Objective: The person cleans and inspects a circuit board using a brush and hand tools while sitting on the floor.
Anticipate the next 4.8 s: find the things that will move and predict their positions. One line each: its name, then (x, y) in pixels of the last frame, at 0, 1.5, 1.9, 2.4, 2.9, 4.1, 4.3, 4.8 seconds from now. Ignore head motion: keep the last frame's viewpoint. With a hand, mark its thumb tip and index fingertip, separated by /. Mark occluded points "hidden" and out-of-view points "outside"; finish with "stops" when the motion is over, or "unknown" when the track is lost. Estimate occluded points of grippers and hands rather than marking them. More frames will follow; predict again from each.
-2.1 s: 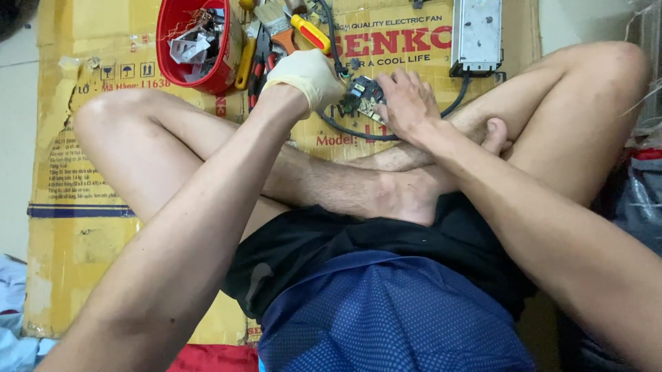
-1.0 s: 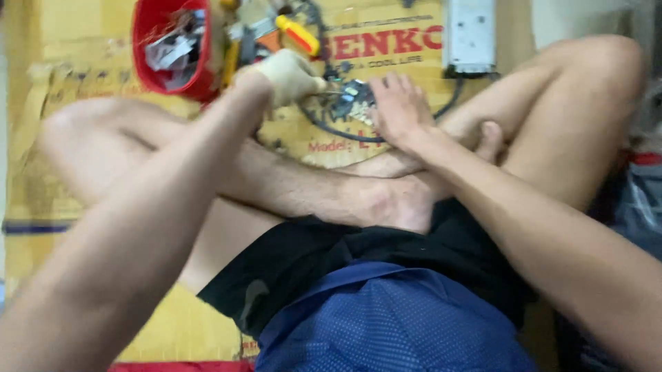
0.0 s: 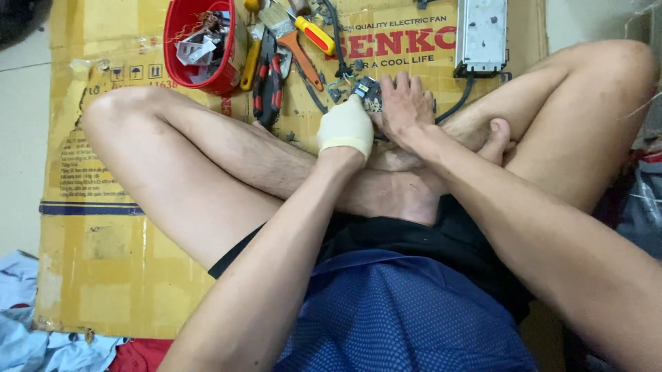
left hand: (356, 111)/(360, 107) (330, 110)/(345, 107) (337, 109)/(343, 115) (342, 96)/(350, 93) (335, 104)/(339, 100) (344, 113)/(350, 104) (348, 108)/(352, 106) (355, 111)/(355, 114)
right hand: (374, 113)/(387, 85) (372, 114)/(388, 83) (372, 112)/(387, 82) (374, 112)/(389, 81) (364, 68)/(359, 60) (378, 110)/(387, 77) (376, 111)/(387, 78) (376, 113)/(387, 84)

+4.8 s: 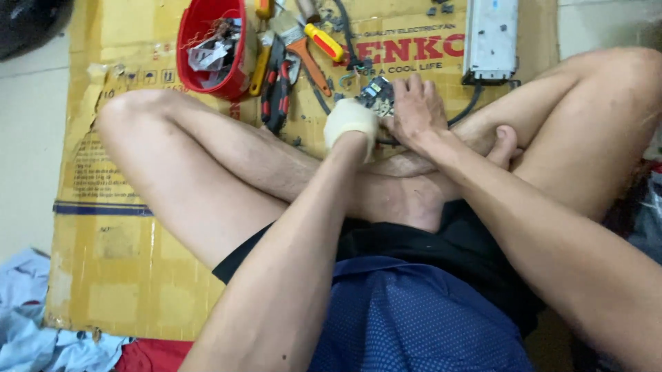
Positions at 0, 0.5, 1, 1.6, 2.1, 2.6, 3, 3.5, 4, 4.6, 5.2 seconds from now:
circuit board: (382, 100) (385, 97) (425, 83) (424, 77) (427, 84) (422, 86) (411, 96) (428, 79) (406, 59) (439, 50) (418, 98)
screwdriver with amber handle: (365, 103) (365, 103) (380, 129) (372, 102) stops
red and black pliers: (276, 84) (276, 84) (276, 84) (295, 63) (354, 82) (384, 67) (376, 71) (410, 106) (432, 100) (438, 90) (380, 78)
left hand: (364, 116)/(365, 119) (377, 111)/(376, 106) (367, 105)/(363, 106) (305, 90)/(286, 90) (351, 103)/(344, 113) (375, 93)/(362, 103) (355, 86)/(347, 85) (415, 95)/(420, 104) (429, 71)/(434, 71) (424, 52)/(426, 55) (384, 95)/(374, 110)
right hand: (386, 119)/(398, 90) (400, 107)/(405, 91) (417, 71)/(421, 64) (392, 48)/(449, 32) (421, 56)/(424, 61) (413, 60)/(445, 54) (409, 69)/(421, 65) (432, 52)/(425, 67) (440, 61)/(427, 63) (435, 49)/(426, 68) (433, 22)/(422, 33)

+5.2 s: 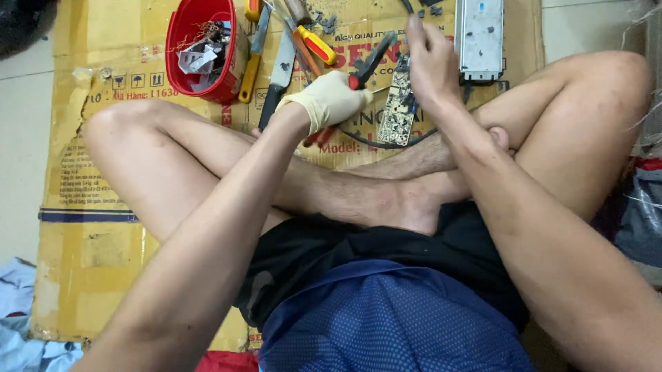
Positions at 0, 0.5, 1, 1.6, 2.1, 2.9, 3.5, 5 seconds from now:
circuit board: (399, 101) (392, 99) (395, 101) (395, 101) (395, 101) (381, 108) (377, 107) (376, 106)
screwdriver with amber handle: (379, 90) (379, 90) (379, 90) (379, 90) (379, 90) (338, 115) (362, 121) hidden
red and black pliers: (357, 83) (327, 98) (288, 79) (282, 113) stops
left hand: (364, 98)/(355, 114) (344, 114)/(336, 114) (318, 84)/(310, 86) (333, 111)/(339, 103) (194, 36)/(206, 42) (334, 105)/(325, 90) (355, 123)/(355, 109) (359, 115)/(361, 104)
right hand: (411, 24)/(402, 35) (373, 58)/(357, 64) (383, 54)/(374, 54) (343, 94)/(343, 88) (422, 86)/(421, 85) (368, 121)/(404, 64) (364, 129)/(394, 81) (390, 122)/(395, 83)

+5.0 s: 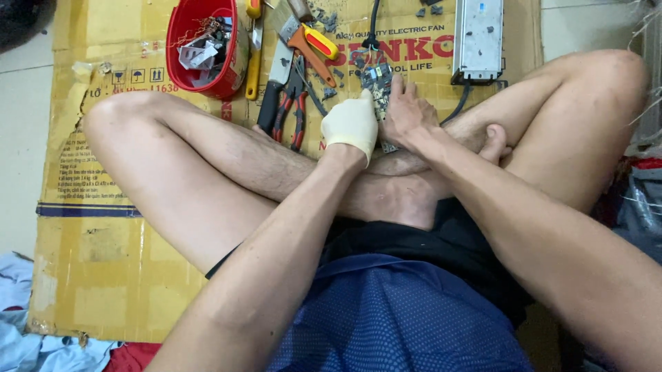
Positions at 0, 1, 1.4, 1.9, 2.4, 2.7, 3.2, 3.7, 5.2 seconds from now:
circuit board: (381, 98) (378, 99) (380, 94) (377, 96) (378, 98) (380, 99) (381, 99) (385, 100) (401, 94)
left hand: (363, 108)/(365, 97) (359, 113)/(360, 100) (363, 95)/(365, 95) (359, 106)/(359, 97) (362, 106)/(368, 92) (359, 105)/(362, 95) (364, 101)/(370, 99) (369, 104)/(374, 99) (350, 114)/(358, 109)
right hand: (393, 115)/(398, 77) (373, 122)/(401, 76) (370, 122)/(401, 78) (366, 125)/(398, 85) (367, 123)/(399, 80) (367, 121)/(400, 80) (380, 121)/(399, 79) (374, 130)/(404, 87) (379, 96)/(393, 73)

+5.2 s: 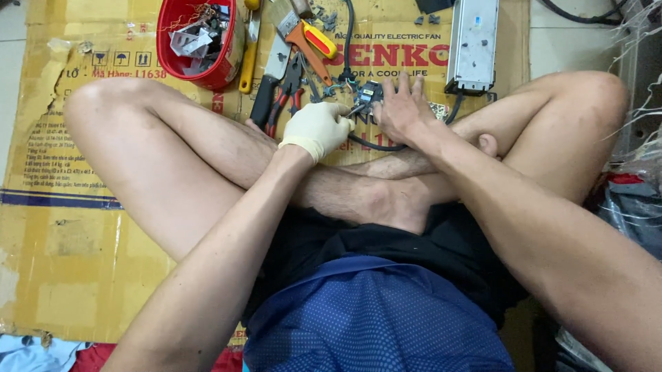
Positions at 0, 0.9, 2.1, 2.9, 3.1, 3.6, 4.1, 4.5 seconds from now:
left hand: (342, 120)/(350, 115) (365, 101)/(365, 103) (340, 114)/(340, 117) (342, 115)/(341, 120) (342, 116)/(341, 121) (340, 113)/(340, 118) (342, 120)/(346, 109) (343, 126)/(343, 119)
right hand: (371, 104)/(384, 82) (380, 118)/(387, 82) (374, 100)/(389, 82) (368, 111)/(389, 84) (367, 108)/(389, 85) (360, 112)/(386, 87) (363, 112)/(387, 87) (371, 117)/(387, 77)

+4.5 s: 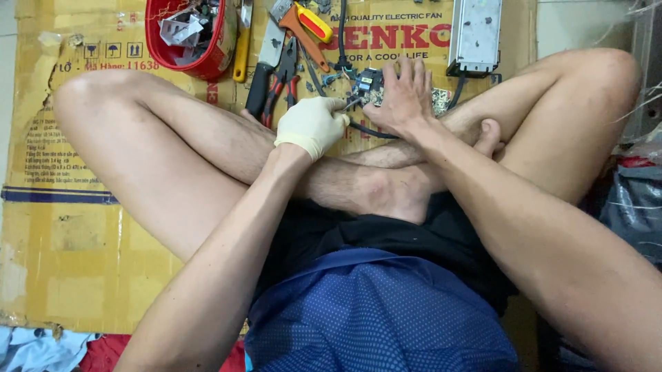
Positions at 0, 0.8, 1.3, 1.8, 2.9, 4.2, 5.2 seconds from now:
circuit board: (395, 93) (389, 89) (391, 91) (397, 89) (393, 92) (390, 92) (374, 89)
screwdriver with amber handle: (344, 109) (356, 100) (352, 89) (346, 91) (355, 99) stops
left hand: (341, 117)/(341, 110) (356, 107)/(358, 100) (346, 109)/(348, 107) (347, 97)/(344, 94) (350, 102)/(353, 104) stops
right hand: (371, 106)/(386, 65) (374, 95)/(390, 69) (374, 98)/(388, 75) (355, 81)/(391, 67) (364, 92)/(390, 69) (361, 95)/(391, 69) (381, 77)/(391, 70)

